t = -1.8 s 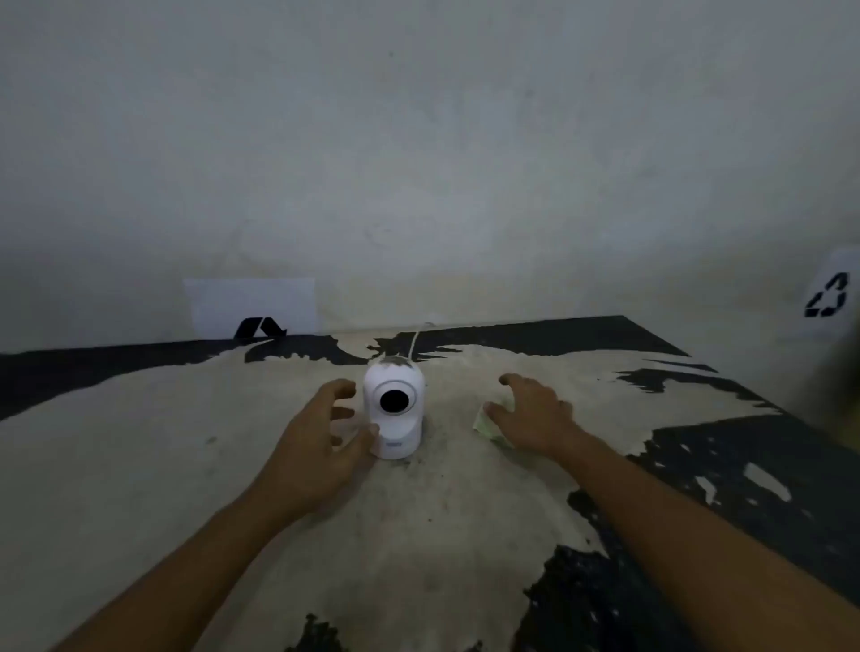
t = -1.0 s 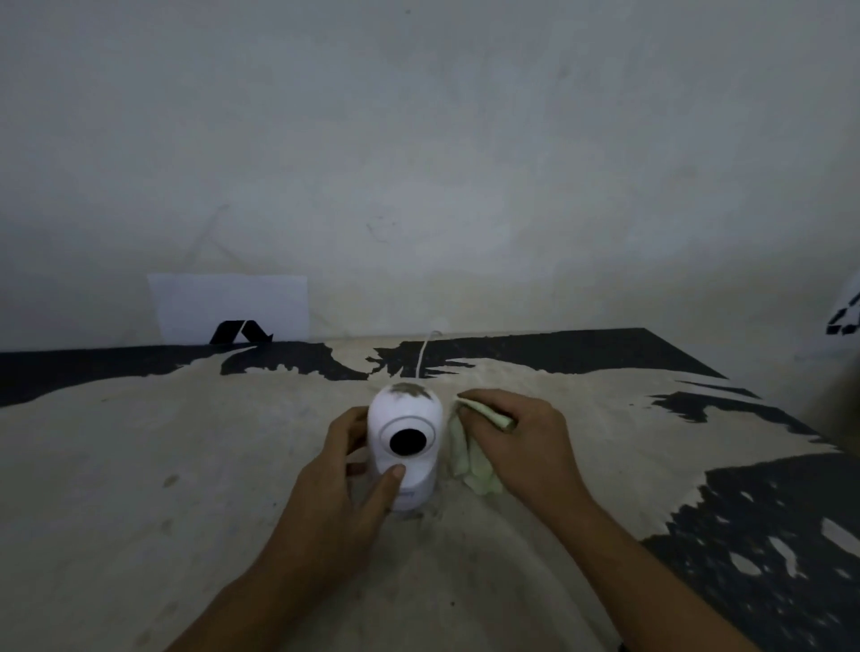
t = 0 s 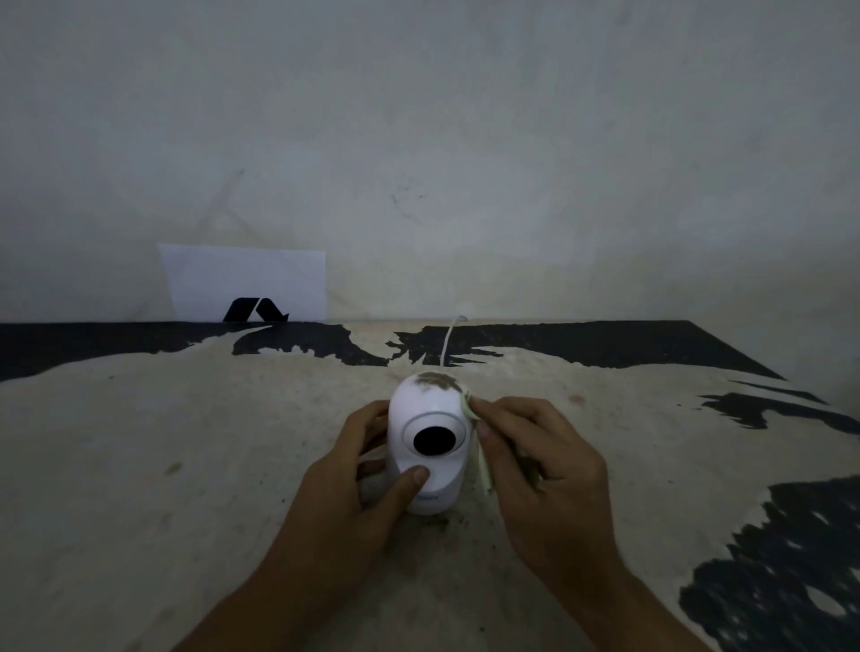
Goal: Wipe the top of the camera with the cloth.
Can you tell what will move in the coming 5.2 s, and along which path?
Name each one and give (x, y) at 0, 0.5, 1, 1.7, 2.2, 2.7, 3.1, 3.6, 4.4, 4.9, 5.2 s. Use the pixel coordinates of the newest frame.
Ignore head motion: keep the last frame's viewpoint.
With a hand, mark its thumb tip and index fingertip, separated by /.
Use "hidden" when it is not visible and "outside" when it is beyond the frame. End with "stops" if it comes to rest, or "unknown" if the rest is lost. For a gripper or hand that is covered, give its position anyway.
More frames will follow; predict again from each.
light green cloth: (481, 444) (474, 411) (510, 422) (477, 410) (512, 436) (506, 427) (466, 399) (458, 392) (473, 387) (480, 393) (487, 441)
right hand: (485, 425)/(479, 392) (490, 427)/(478, 388) (487, 420)/(470, 388) (482, 423)/(473, 380) (488, 418)/(478, 389) (476, 413)/(466, 389) (477, 414)/(462, 390) (470, 416)/(455, 392) (494, 394)/(468, 376) (496, 383)/(473, 363) (487, 396)/(459, 377)

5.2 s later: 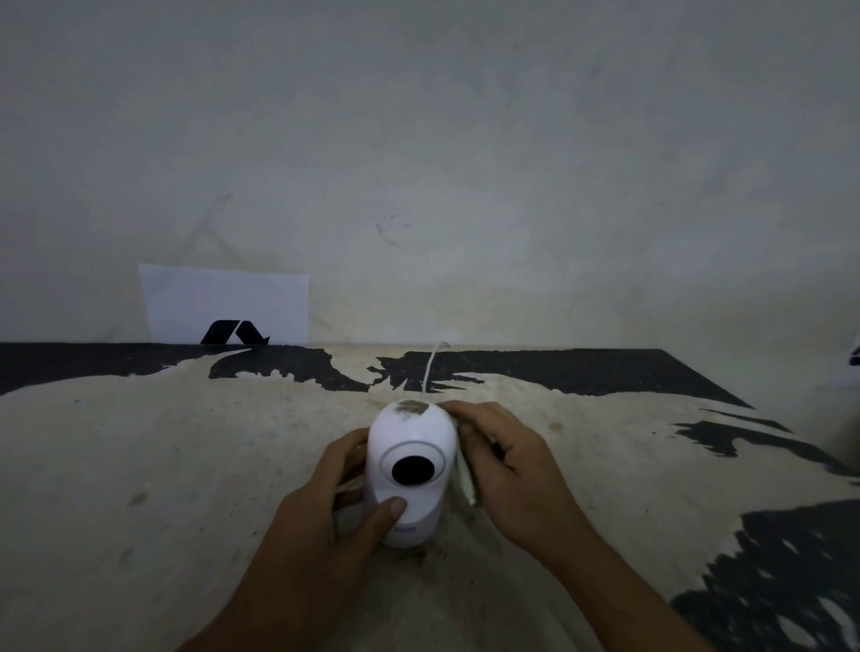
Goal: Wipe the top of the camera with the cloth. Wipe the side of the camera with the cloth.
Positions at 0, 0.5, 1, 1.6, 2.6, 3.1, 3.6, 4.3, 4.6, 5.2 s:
light green cloth: (465, 470) (466, 504) (473, 496) (472, 506) (463, 451) (428, 445) (450, 444) (435, 453) (431, 456) (427, 433)
white security camera: (411, 473) (411, 473) (410, 474) (409, 475) (399, 474) (387, 476) (395, 475) (386, 473) (384, 473) (406, 474)
right hand: (465, 425)/(438, 405) (462, 450)/(435, 425) (465, 460)/(466, 458) (451, 469)/(457, 461) (429, 464)/(423, 441) (412, 479)/(401, 428) (424, 458)/(418, 420) (408, 465)/(396, 434) (386, 471)/(394, 429) (441, 459)/(437, 426)

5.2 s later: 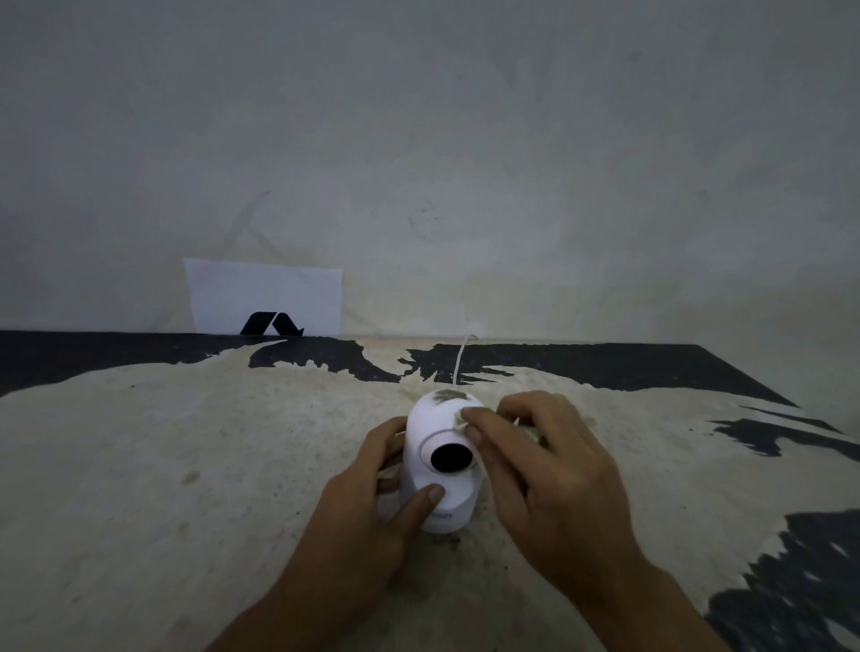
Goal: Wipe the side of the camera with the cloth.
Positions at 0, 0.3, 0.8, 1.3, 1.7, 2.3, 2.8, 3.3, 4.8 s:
light green cloth: (465, 422) (496, 469) (477, 422) (508, 429) (504, 429) (473, 426) (490, 420) (462, 425) (482, 410)
right hand: (479, 448)/(474, 416) (507, 440)/(495, 423) (502, 429)/(487, 405) (498, 423)/(496, 399) (490, 431)/(487, 402) (479, 444)/(471, 409) (498, 424)/(482, 395) (482, 437)/(463, 401) (498, 411)/(472, 392)

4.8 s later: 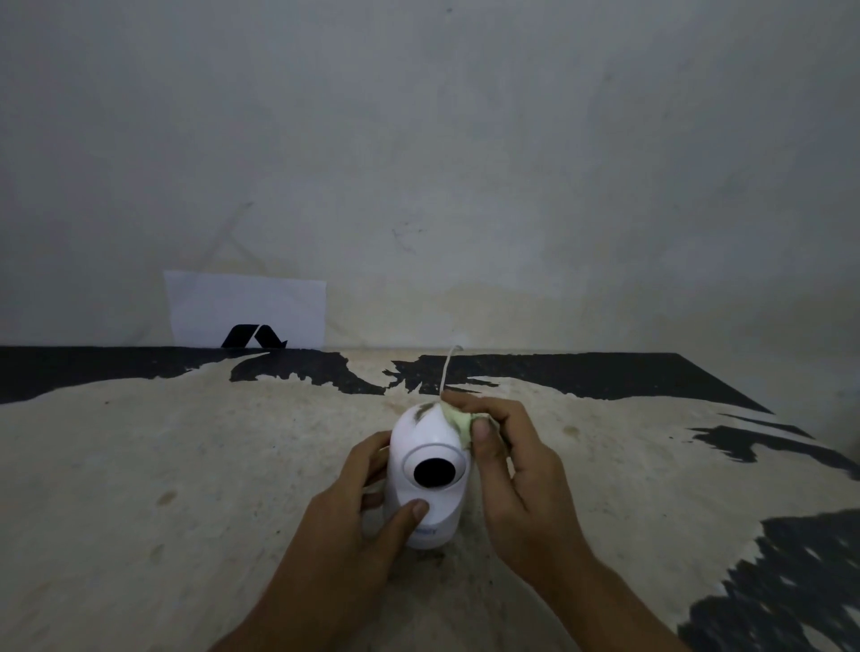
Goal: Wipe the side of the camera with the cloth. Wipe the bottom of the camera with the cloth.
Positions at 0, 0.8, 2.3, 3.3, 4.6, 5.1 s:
light green cloth: (465, 423) (452, 450) (486, 441) (479, 425) (498, 473) (430, 468)
left hand: (435, 510)/(408, 435) (434, 497)/(398, 423) (437, 505)/(410, 436) (433, 506)/(410, 432) (436, 508)/(408, 427) (402, 473)/(410, 451)
right hand: (480, 424)/(455, 405) (449, 463)/(445, 420) (478, 448)/(468, 417) (483, 415)/(464, 423) (481, 470)/(488, 473) (438, 478)/(440, 451)

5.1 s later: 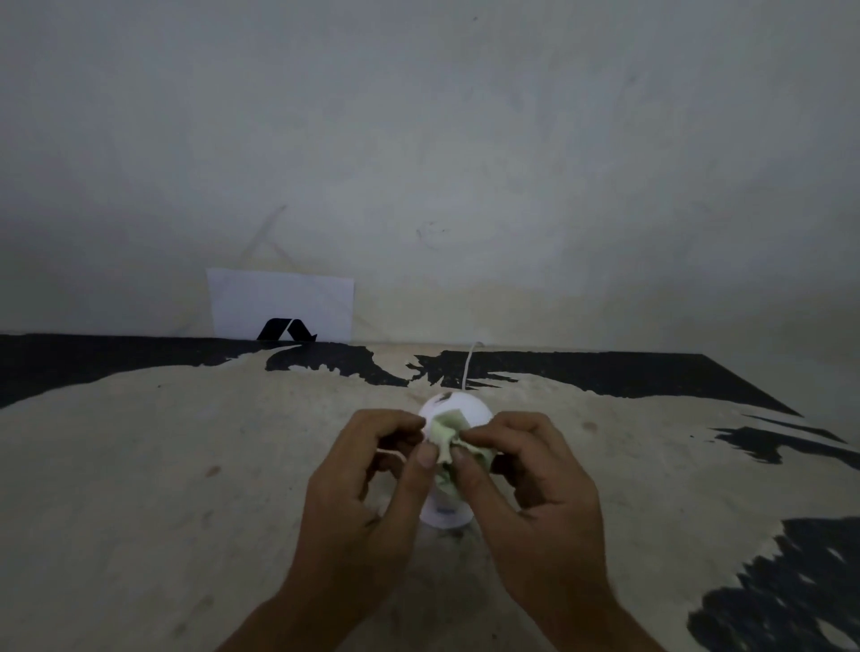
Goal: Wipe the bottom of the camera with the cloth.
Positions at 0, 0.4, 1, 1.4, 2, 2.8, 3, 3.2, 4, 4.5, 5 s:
light green cloth: (451, 446) (424, 447) (418, 403) (433, 401) (432, 396) (448, 395) (464, 392) (475, 397) (473, 404) (465, 402) (424, 421)
left hand: (426, 449)/(433, 431) (416, 444)/(422, 414) (421, 422)/(416, 379) (436, 441)/(425, 390) (432, 415)/(435, 376) (445, 425)/(453, 378) (446, 421)/(458, 373) (456, 422)/(474, 378) (449, 443)/(475, 391) (440, 446)/(459, 386) (412, 498)/(439, 439)
right hand: (458, 455)/(461, 433) (460, 467)/(452, 418) (459, 453)/(481, 400) (456, 449)/(480, 403) (460, 454)/(478, 409) (459, 453)/(479, 408) (462, 456)/(478, 407) (462, 455)/(478, 405) (446, 505)/(473, 408) (442, 520)/(475, 402) (442, 520)/(478, 402)

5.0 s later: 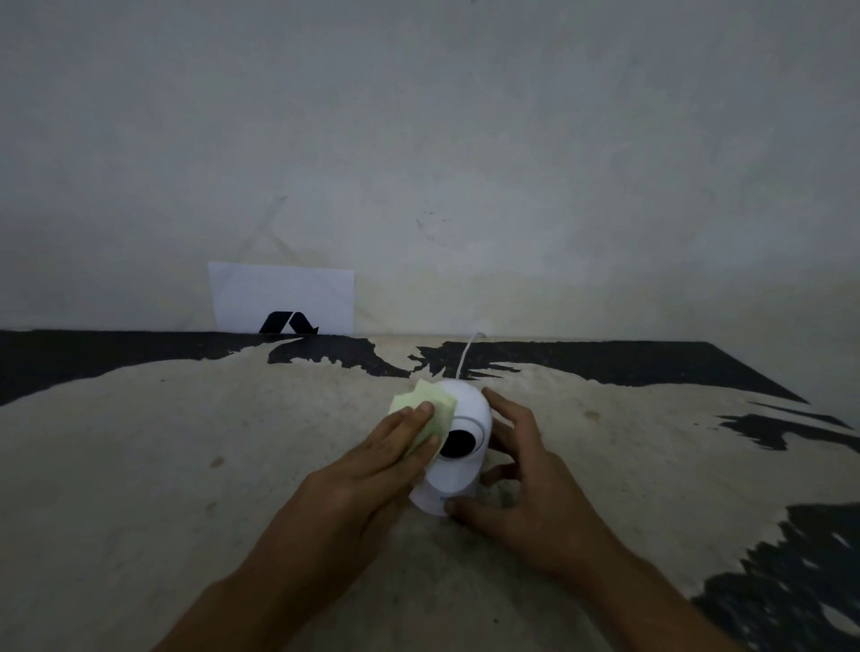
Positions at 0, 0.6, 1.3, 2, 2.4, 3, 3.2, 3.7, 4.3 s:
light green cloth: (423, 410) (410, 440) (415, 428) (445, 379) (453, 385) (458, 390) (464, 374) (424, 424) (433, 489)
left hand: (412, 486)/(439, 428) (425, 464)/(427, 442) (427, 438)/(424, 413) (435, 417)/(444, 370) (437, 417)/(460, 377) (448, 322)/(493, 379) (442, 377)/(468, 372) (462, 481)/(419, 386) (451, 496)/(389, 420)
right hand: (443, 508)/(477, 391) (442, 504)/(477, 395) (442, 500)/(474, 396) (440, 503)/(469, 399) (441, 505)/(470, 399) (442, 496)/(469, 413) (443, 492)/(470, 409) (441, 496)/(472, 407) (435, 493)/(466, 412)

